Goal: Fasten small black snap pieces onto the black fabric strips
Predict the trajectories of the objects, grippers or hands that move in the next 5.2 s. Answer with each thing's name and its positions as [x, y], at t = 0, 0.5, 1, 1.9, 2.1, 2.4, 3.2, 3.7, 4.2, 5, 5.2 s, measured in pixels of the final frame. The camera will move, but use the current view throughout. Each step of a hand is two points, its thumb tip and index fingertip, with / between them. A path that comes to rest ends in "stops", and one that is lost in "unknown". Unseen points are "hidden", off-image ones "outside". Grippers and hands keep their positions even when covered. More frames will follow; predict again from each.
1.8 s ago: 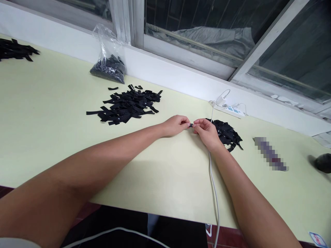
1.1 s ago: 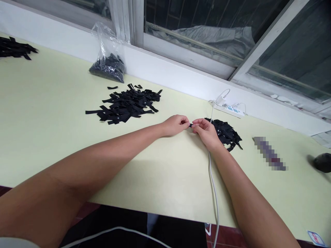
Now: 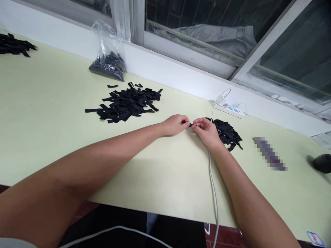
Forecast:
black fabric strip: [191, 125] [192, 125] [193, 125] [192, 125] [193, 125] [193, 125] [193, 123] [194, 120] [221, 125] hidden hidden
right hand: [191, 126]/[194, 123] [196, 125]/[195, 122] [191, 126]/[194, 123] [192, 127]/[193, 124] [192, 128]/[193, 124] [191, 127]/[193, 124] [198, 125]/[197, 120] [198, 121]/[198, 120] [224, 125]/[222, 125] [214, 130]/[213, 130] [213, 130]/[213, 129]

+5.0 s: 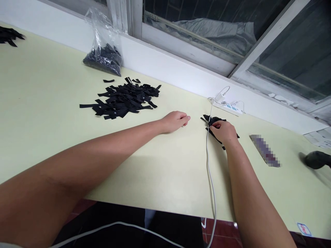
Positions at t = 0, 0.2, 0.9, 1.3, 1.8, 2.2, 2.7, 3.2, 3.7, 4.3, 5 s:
white charging cable: [211, 180] [211, 180] [210, 180] [209, 179] [204, 179] stops
black fabric strip: hidden hidden hidden hidden hidden [213, 124] [210, 125] [224, 117] hidden hidden hidden
black fabric strip: [204, 120] [204, 120] [204, 120] [204, 120] [204, 120] [204, 120] [204, 120] [204, 120] [204, 120] [204, 120] [196, 119]
left hand: [190, 118]/[185, 126] [190, 119]/[185, 127] [190, 121]/[184, 127] [190, 121]/[184, 127] [192, 124]/[191, 127] [197, 140]/[199, 143] stops
right hand: [212, 128]/[211, 127] [211, 128]/[211, 127] [208, 131]/[209, 133] [204, 126]/[205, 130] [207, 124]/[204, 124] [212, 125]/[209, 122] [206, 125]/[207, 125] [222, 120]/[222, 118] [228, 127]/[232, 124] [203, 124]/[200, 117] [200, 125]/[199, 118]

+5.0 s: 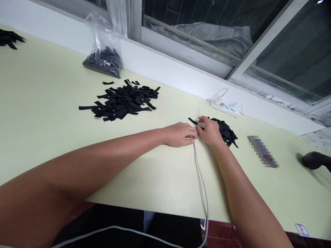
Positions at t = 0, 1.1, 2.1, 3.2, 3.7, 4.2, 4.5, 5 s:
black fabric strip: [194, 121] [223, 125] hidden hidden hidden hidden hidden hidden
black fabric strip: hidden hidden [150, 106] [186, 124] stops
left hand: [194, 142]/[197, 143] [195, 142]/[197, 142] [174, 117]/[167, 110] [187, 121]/[187, 123] [189, 122]/[185, 123] [186, 125]/[188, 122] [181, 123]/[185, 120] [187, 125]/[191, 123]
right hand: [198, 127]/[198, 120] [222, 129]/[225, 121] [198, 123]/[196, 120] [189, 127]/[188, 123] [187, 128]/[186, 126] [188, 126]/[186, 128] stops

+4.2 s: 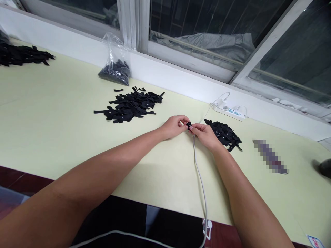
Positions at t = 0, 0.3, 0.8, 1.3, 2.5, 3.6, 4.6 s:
left hand: [187, 127]/[190, 125] [183, 125]/[187, 123] [188, 127]/[192, 125] [186, 131]/[190, 130] [185, 129]/[188, 134] [186, 123]/[189, 122] [187, 124]/[187, 126]

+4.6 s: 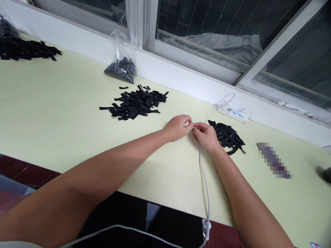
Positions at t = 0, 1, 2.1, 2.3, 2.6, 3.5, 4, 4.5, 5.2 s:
left hand: [191, 124]/[191, 126] [191, 127]/[191, 128] [191, 124]/[191, 125] [191, 125]/[192, 126] [190, 128]/[192, 128] [190, 132]/[192, 131] [191, 124]/[191, 125] stops
right hand: [192, 127]/[191, 129] [200, 121]/[199, 123] [199, 123]/[198, 125] [195, 124]/[194, 124] [193, 127]/[190, 126] [192, 130]/[191, 131] [197, 124]/[198, 125] [194, 124]/[196, 123] [194, 124]/[196, 123]

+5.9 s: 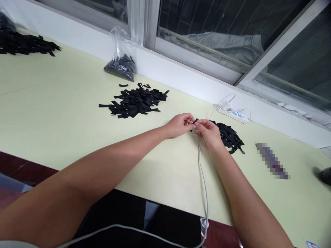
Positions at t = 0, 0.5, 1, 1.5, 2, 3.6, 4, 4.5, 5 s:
left hand: [194, 126]/[194, 124] [194, 128]/[196, 123] [194, 128]/[196, 124] [194, 128]/[195, 124] [194, 125]/[193, 126] [190, 132]/[192, 134] [191, 129]/[194, 130] [191, 131]/[188, 131] [189, 131]/[188, 134]

